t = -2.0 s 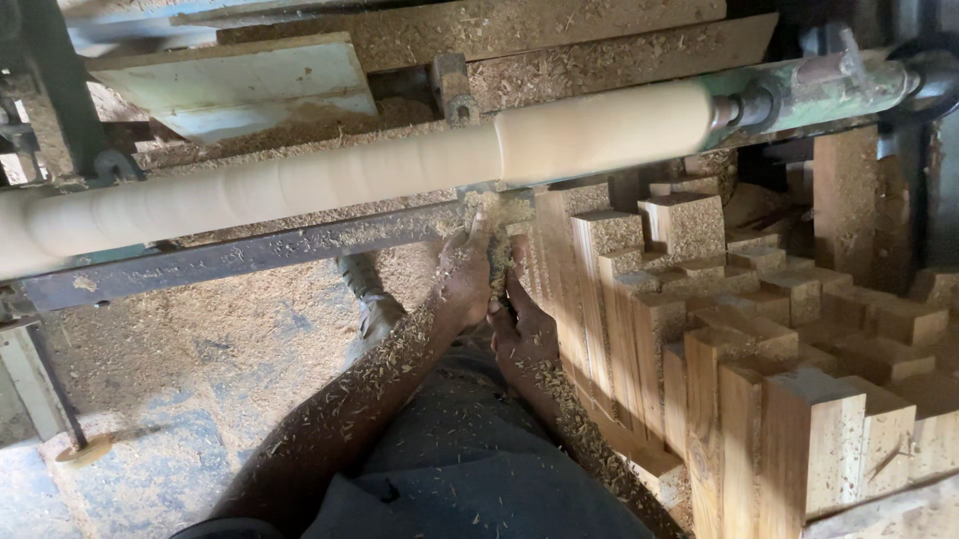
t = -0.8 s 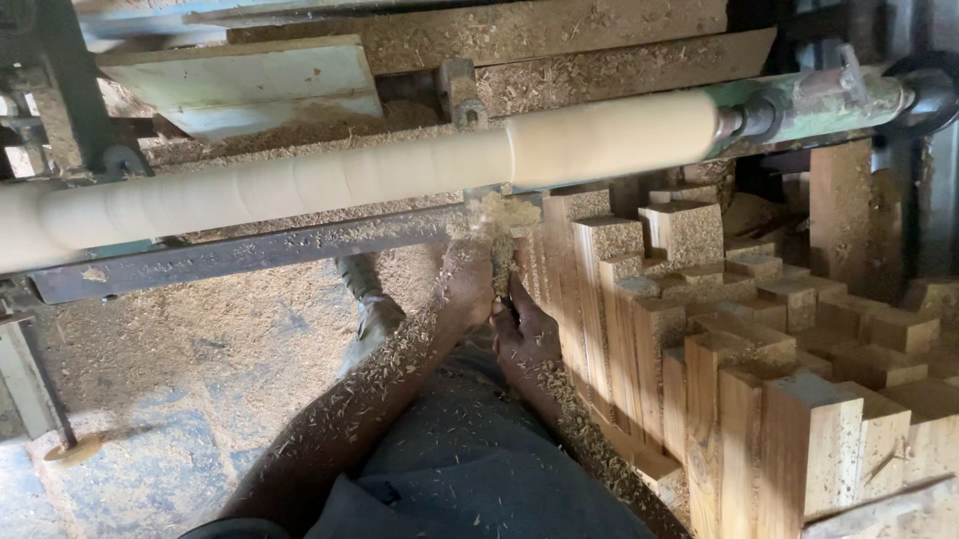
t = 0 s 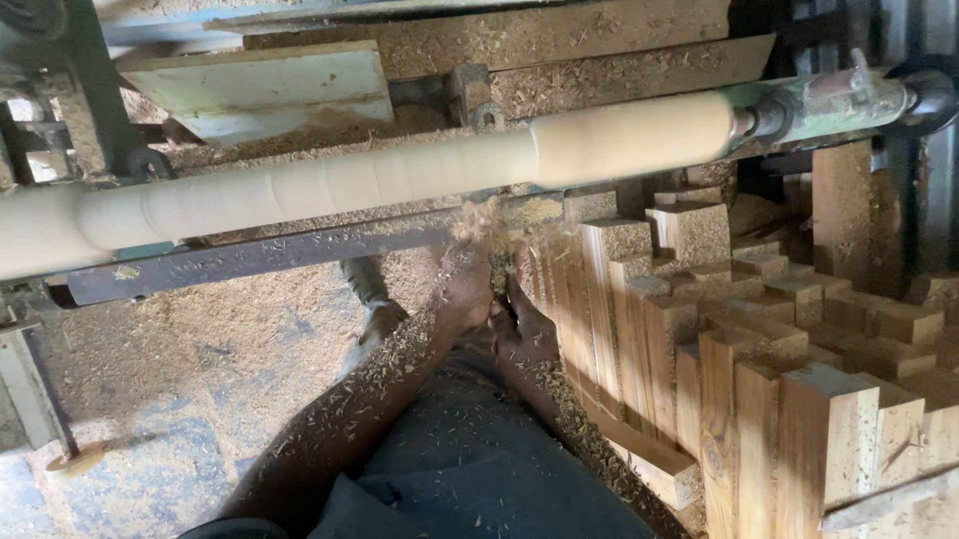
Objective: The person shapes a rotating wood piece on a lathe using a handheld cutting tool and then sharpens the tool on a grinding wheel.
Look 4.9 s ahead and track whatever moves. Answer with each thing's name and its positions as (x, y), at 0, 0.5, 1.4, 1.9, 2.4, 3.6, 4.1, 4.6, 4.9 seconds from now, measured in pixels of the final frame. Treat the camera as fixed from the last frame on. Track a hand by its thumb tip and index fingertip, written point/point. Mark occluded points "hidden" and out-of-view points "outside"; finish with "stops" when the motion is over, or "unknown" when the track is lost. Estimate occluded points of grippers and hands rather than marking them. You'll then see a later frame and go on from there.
flat steel turning chisel with wooden handle: (499, 275) (490, 279) (468, 279) (449, 282) (427, 291) (364, 297) (338, 309) (298, 316) (282, 324)
left hand: (478, 245)/(490, 253) (483, 246)/(504, 259) (459, 251)/(476, 267) (447, 272)/(439, 250) (432, 310)/(419, 250) (362, 270)/(391, 281) (348, 278)/(375, 286) (321, 286)/(347, 291) (303, 289)/(329, 292)
right hand: (495, 308)/(513, 270) (489, 317)/(500, 277) (462, 310)/(472, 293) (431, 315)/(452, 281) (398, 332)/(424, 293) (326, 346)/(350, 312) (292, 351)/(319, 316) (241, 364)/(263, 334) (232, 369)/(259, 335)

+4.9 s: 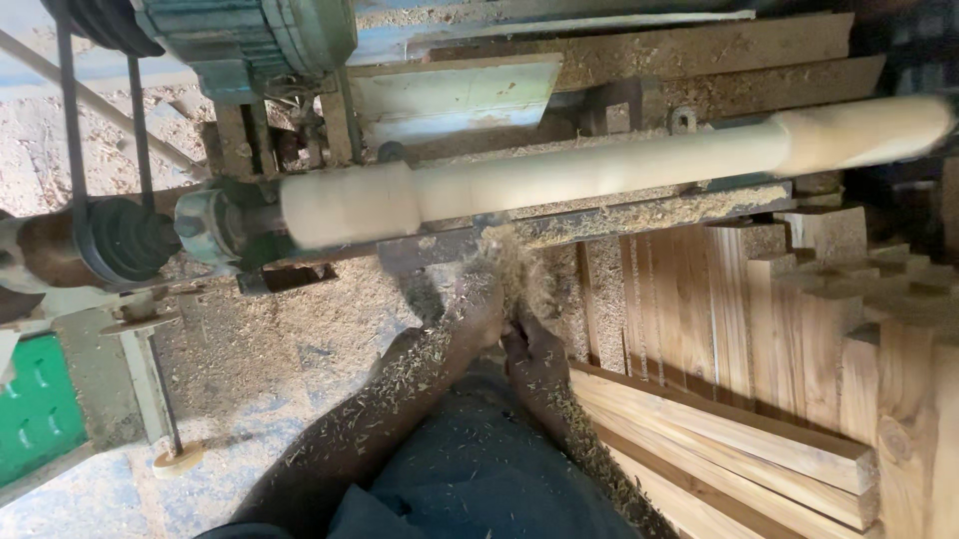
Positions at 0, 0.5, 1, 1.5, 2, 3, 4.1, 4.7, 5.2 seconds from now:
flat steel turning chisel with wooden handle: (511, 296) (504, 282) (477, 301) (492, 277) (490, 277) (496, 276) (386, 372) (178, 393) outside
left hand: (512, 268)/(523, 274) (487, 301)/(495, 301) (441, 367)/(440, 359) (454, 272)/(470, 264) (451, 270)/(471, 263) (458, 266)/(474, 284) (389, 406)/(341, 328) (124, 436)/(156, 364) outside
right hand: (508, 329)/(517, 301) (509, 335)/(518, 333) (500, 338)/(500, 311) (526, 311)/(510, 271) (531, 309)/(510, 274) (537, 308)/(515, 269) (432, 368)/(415, 342) (239, 427)/(248, 419) (247, 404)/(258, 379)

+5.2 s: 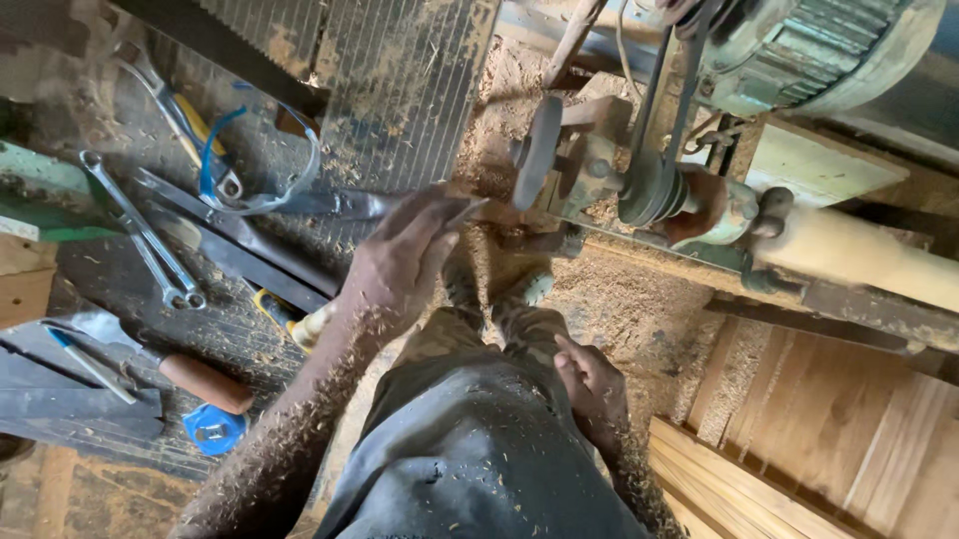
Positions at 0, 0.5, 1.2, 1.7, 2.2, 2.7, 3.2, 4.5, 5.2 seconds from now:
flat steel turning chisel with wooden handle: (382, 273) (317, 311) (419, 206) (437, 183) (431, 192) (434, 200) (429, 233) (427, 215) (422, 207)
left hand: (447, 234)/(456, 213) (405, 251)/(401, 245) (492, 197)/(491, 211) (515, 186)/(519, 187) (510, 192)/(521, 195) (513, 198)/(513, 205) (496, 237)/(510, 237) (494, 215)/(505, 222) (497, 212)/(511, 215)
right hand: (559, 352)/(561, 331) (591, 321)/(589, 307) (581, 320)/(586, 311) (574, 314)/(579, 305) (573, 305)/(579, 299) (573, 311)/(580, 303) (575, 309)/(581, 307) (571, 320)/(577, 314) (567, 309)/(574, 303)

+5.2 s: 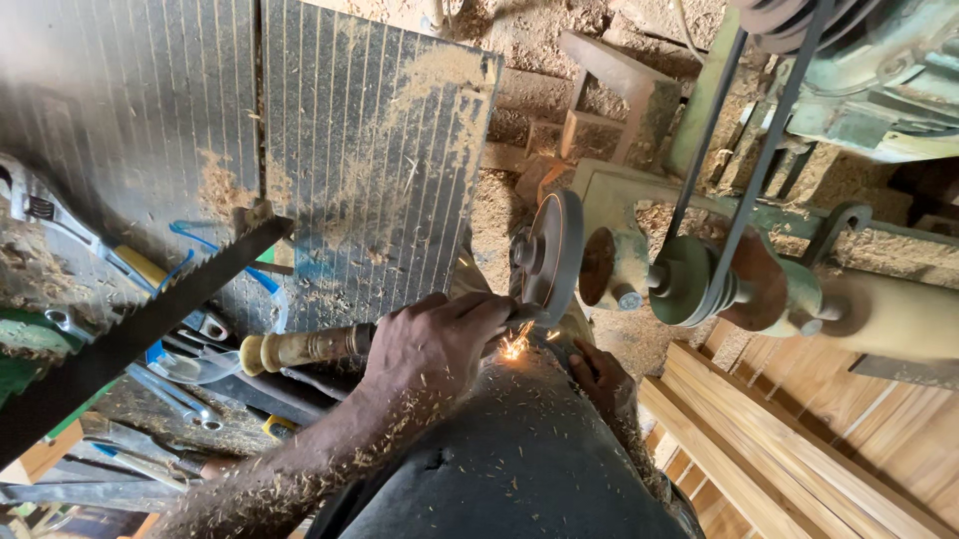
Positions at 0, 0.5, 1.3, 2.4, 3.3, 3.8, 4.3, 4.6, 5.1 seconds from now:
left hand: (483, 326)/(502, 320) (482, 333)/(495, 324) (485, 322)/(497, 321) (484, 313)/(501, 315) (505, 329)/(503, 323) (492, 322)/(495, 323) (496, 320)/(508, 316) (493, 318)/(499, 318) (472, 320)/(495, 318)

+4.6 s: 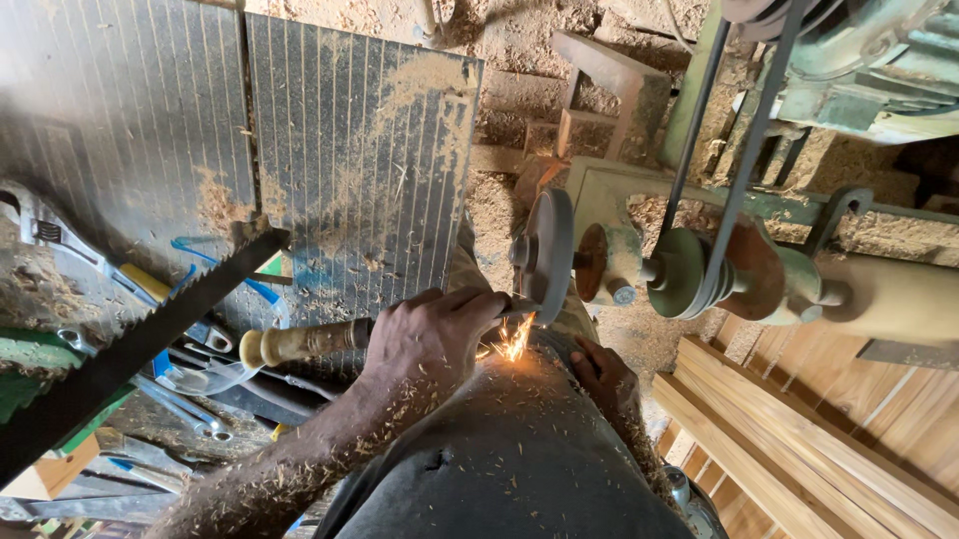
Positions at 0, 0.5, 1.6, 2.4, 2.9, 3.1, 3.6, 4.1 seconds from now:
flat steel turning chisel with wooden handle: (385, 329) (386, 335) (388, 328) (385, 315) (387, 323) (384, 326) (376, 359) outside
left hand: (484, 317)/(490, 317) (467, 321)/(489, 319) (473, 319)/(492, 318) (466, 313)/(488, 306) (472, 322)/(501, 308) (463, 333)/(495, 316) (468, 353)/(484, 333) outside
right hand: (577, 356)/(581, 337) (576, 355)/(579, 339) (576, 354)/(579, 337) (574, 353)/(578, 337) (576, 351)/(580, 335) (576, 352)/(580, 334) (566, 346)/(569, 328) (605, 391)/(598, 357)

